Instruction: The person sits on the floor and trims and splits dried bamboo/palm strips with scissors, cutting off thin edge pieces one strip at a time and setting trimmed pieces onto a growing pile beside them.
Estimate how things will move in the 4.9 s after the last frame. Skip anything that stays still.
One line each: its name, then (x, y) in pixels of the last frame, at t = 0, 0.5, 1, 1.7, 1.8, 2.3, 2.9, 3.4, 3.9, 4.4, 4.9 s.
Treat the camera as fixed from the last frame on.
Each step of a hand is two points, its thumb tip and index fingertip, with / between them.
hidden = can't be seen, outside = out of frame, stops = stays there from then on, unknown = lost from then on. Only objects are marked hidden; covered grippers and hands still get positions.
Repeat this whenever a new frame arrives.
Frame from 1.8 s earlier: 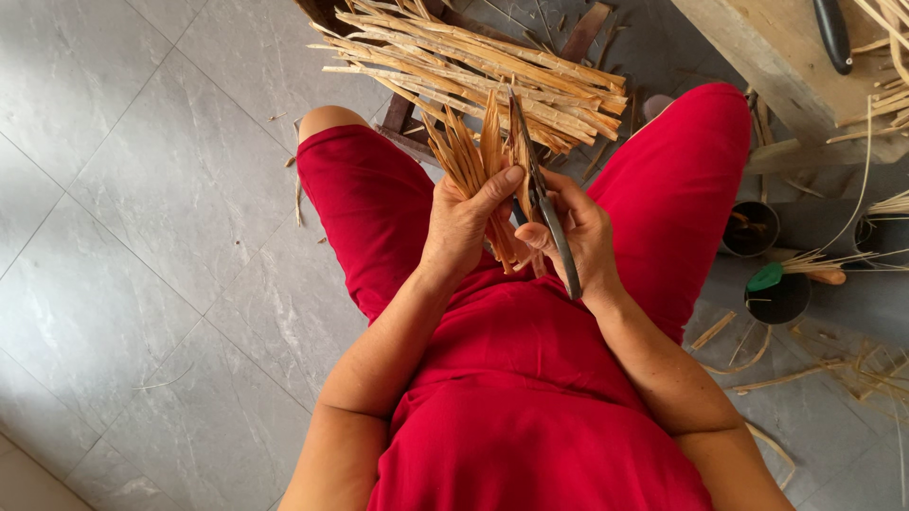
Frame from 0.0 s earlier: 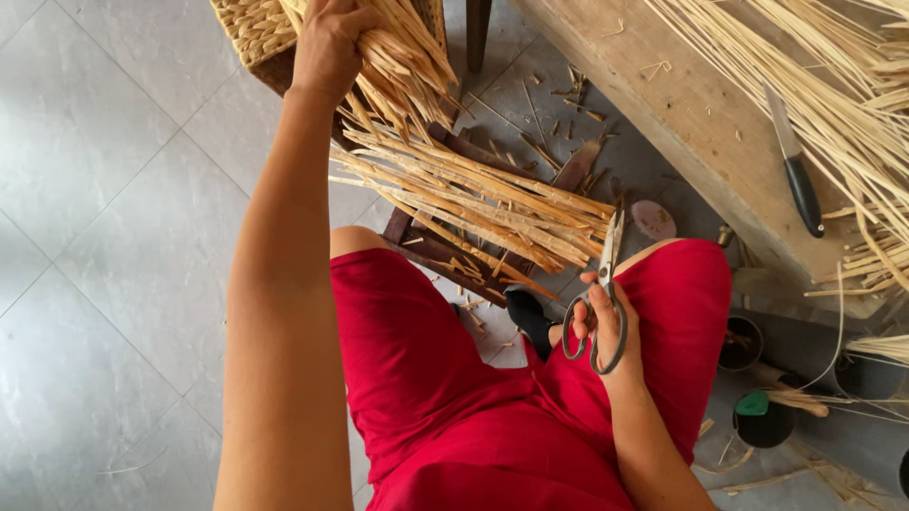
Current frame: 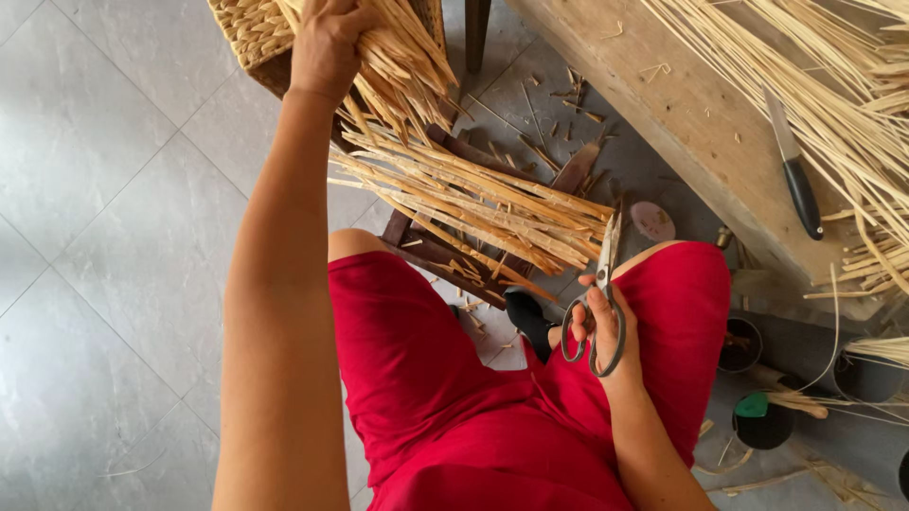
metal scissors: (604, 285) (594, 287) (600, 280) (605, 276) (612, 275) (610, 295) (588, 295) (626, 288) (532, 337) (536, 331) (576, 313)
dried palm strip: (476, 253) (476, 253) (476, 253) (445, 249) (469, 257) (461, 270) (534, 342) (516, 350) (507, 335) (520, 340) (515, 357)
right hand: (593, 289)/(580, 282) (586, 288)/(575, 281) (591, 288)/(581, 271) (599, 284)/(589, 259) (599, 285)/(596, 256) (560, 316)/(588, 276) (532, 326)/(563, 281) (570, 327)/(595, 266) (496, 380)/(532, 315) (513, 383)/(534, 314) (538, 357)/(543, 311)

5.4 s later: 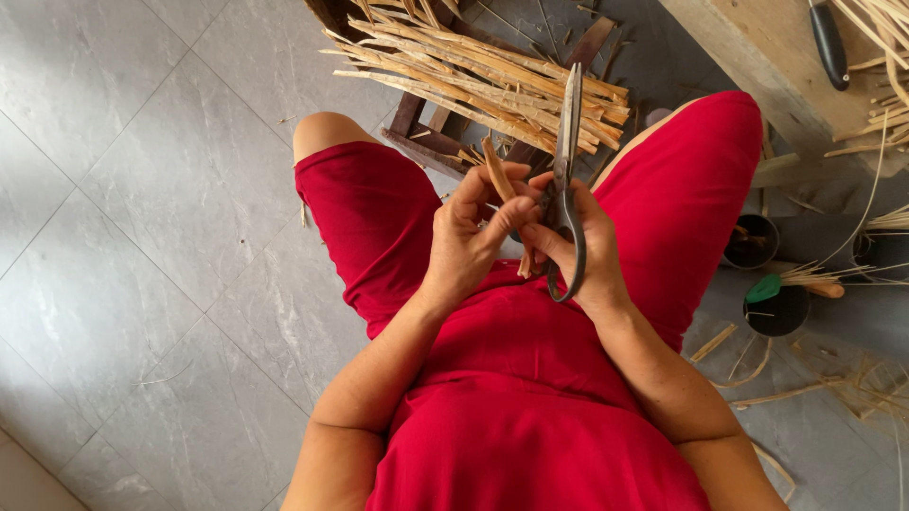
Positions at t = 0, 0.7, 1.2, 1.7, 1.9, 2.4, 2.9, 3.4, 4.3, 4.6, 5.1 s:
metal scissors: (562, 185) (539, 213) (542, 212) (546, 207) (549, 208) (539, 209) (589, 184) (588, 183) (630, 93) (612, 84) (629, 37)
dried palm strip: (511, 203) (515, 199) (522, 201) (529, 204) (532, 208) (429, 149) (503, 150) (512, 151) (479, 170) (501, 148) (504, 154)
dried palm strip: hidden hidden hidden hidden hidden hidden hidden (470, 137) (564, 156) (555, 149) (550, 149)
left hand: (524, 201)/(526, 168) (510, 194)/(506, 176) (517, 193)/(512, 189) (526, 196)/(522, 195) (529, 202)/(524, 200) (425, 118)/(430, 118) (504, 140)/(507, 138) (512, 144)/(515, 132) (507, 169)/(523, 167) (537, 160)/(548, 160) (541, 175)/(531, 179)
right hand: (525, 228)/(535, 192) (517, 257)/(528, 197) (524, 248)/(528, 204) (530, 245)/(529, 205) (534, 243)/(534, 205) (530, 218)/(529, 202) (581, 186)/(573, 178) (580, 187)/(573, 179) (582, 146)/(602, 97) (568, 144)/(595, 79) (574, 78)/(602, 34)

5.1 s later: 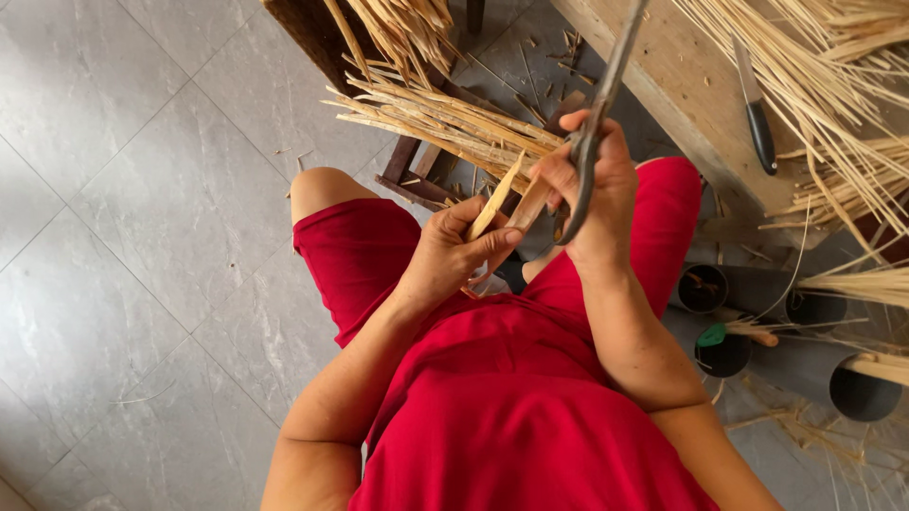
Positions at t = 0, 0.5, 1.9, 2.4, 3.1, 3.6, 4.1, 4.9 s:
metal scissors: (594, 128) (514, 212) (535, 192) (528, 207) (524, 215) (539, 189) (531, 225) (521, 254)
large bundle of dried palm strips: (454, 122) (454, 122) (454, 122) (454, 122) (454, 122) (454, 122) (454, 122) (477, 144)
dried palm strip: (486, 213) (456, 214) (460, 226) (455, 221) (461, 225) (454, 220) (371, 182) hidden
dried palm strip: (525, 213) (487, 186) (500, 203) (493, 197) (505, 209) (484, 205) (384, 182) hidden
left hand: (518, 234)/(509, 235) (487, 189)/(488, 192) (493, 199)/(515, 192) (486, 191)/(488, 180) (500, 198)/(498, 200) (478, 190)/(491, 190) (364, 137)/(380, 146) (459, 131)/(479, 100)
right hand: (547, 157)/(572, 122) (494, 257)/(508, 190) (511, 228)/(511, 202) (507, 244)/(513, 197) (509, 248)/(510, 213) (507, 232)/(515, 202) (512, 225)/(514, 216) (509, 253)/(510, 251)

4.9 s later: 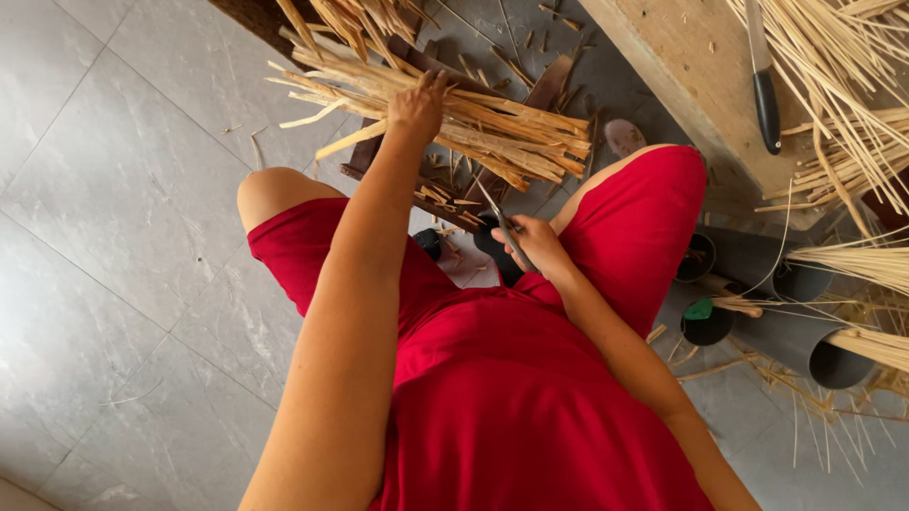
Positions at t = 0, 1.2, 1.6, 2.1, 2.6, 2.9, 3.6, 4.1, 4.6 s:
metal scissors: (506, 227) (618, 150) (612, 89) (547, 135) (619, 99) (645, 86) (507, 190) (515, 187) (545, 172)
large bundle of dried palm strips: (452, 114) (427, 209) stops
dried palm strip: hidden (427, 207) (428, 242) (439, 165) (453, 196) (433, 186) (422, 176) (430, 189) (438, 201)
dried palm strip: hidden hidden hidden (465, 146) (481, 178) (449, 164) (436, 152) (445, 164) (454, 178)
dried palm strip: hidden (482, 134) (519, 150) (492, 191) (505, 215) (484, 198) (485, 181) (492, 196) (495, 207)
left hand: (430, 94)/(451, 54) (445, 186)/(452, 185) (447, 236)/(451, 226) (514, 151)/(503, 135) (519, 192)/(513, 197) (492, 175)/(487, 171) (471, 149)/(465, 144) (483, 168)/(484, 167) (490, 181)/(490, 178)
right hand: (493, 228)/(494, 223) (577, 176)/(590, 149) (549, 119)/(580, 78) (505, 180)/(537, 128) (538, 143)/(590, 93) (574, 134)/(600, 73) (472, 235)/(497, 164) (483, 233)/(499, 171) (516, 223)/(522, 169)

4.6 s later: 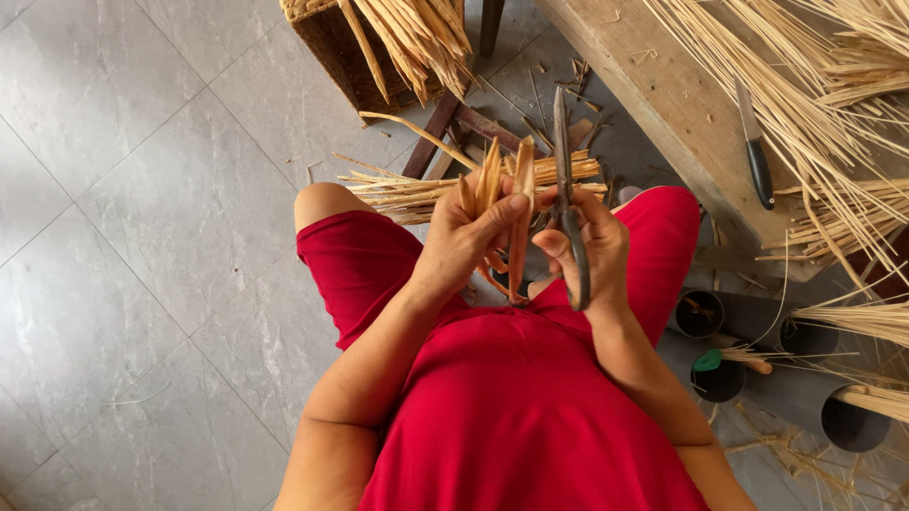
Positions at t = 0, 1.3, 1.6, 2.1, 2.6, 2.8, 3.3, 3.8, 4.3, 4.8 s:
metal scissors: (565, 199) (617, 162) (599, 148) (547, 210) (541, 220) (541, 219) (560, 210) (632, 222) (611, 228) (675, 175)
dried palm strip: (472, 210) (465, 211) (474, 217) (457, 202) (464, 202) (467, 205) (471, 211) (449, 177) (469, 221) (511, 217)
dried palm strip: (487, 192) (483, 201) (494, 203) (470, 184) (479, 187) (484, 190) (486, 196) hidden hidden hidden
left hand: (518, 195)/(518, 196) (516, 209)/(510, 204) (522, 216)/(523, 214) (503, 184)/(507, 182) (511, 188)/(507, 186) (515, 194)/(511, 192) (507, 197)/(512, 194) (482, 150)/(467, 150) (523, 195)/(516, 185) (553, 228)/(542, 220)
right hand: (537, 239)/(545, 197) (563, 214)/(572, 168) (538, 195)/(558, 154) (528, 245)/(529, 195) (520, 253)/(522, 215) (525, 251)/(523, 214) (550, 232)/(538, 212) (627, 228)/(612, 219) (611, 243)/(592, 230) (609, 203)/(645, 166)

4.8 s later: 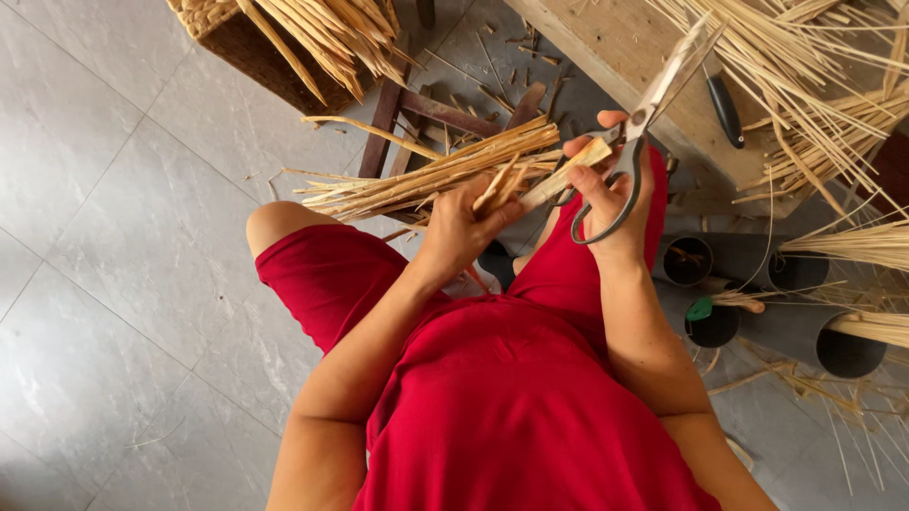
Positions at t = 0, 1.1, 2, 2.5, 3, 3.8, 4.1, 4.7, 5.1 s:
metal scissors: (635, 131) (521, 204) (522, 199) (539, 175) (533, 189) (522, 202) (523, 200) (569, 178) (658, 182)
dried palm strip: (476, 203) (440, 200) (450, 211) (444, 211) (441, 205) (451, 207) (451, 208) (449, 210) (323, 134)
dried palm strip: (540, 192) (488, 177) (498, 183) (492, 186) (488, 180) (502, 181) (503, 184) (496, 188) hidden
left hand: (520, 206)/(508, 200) (477, 167)/(482, 161) (490, 181)/(491, 180) (487, 183)/(498, 177) (481, 174)/(487, 160) (496, 180)/(496, 177) (498, 183)/(498, 180) (486, 184)/(489, 177) (360, 109)/(333, 88)
right hand: (571, 173)/(603, 126) (497, 251)/(509, 176) (497, 241)/(506, 188) (508, 224)/(509, 186) (514, 232)/(507, 181) (502, 240)/(503, 190) (504, 236)/(506, 204) (554, 205)/(543, 186) (663, 178)/(635, 177)

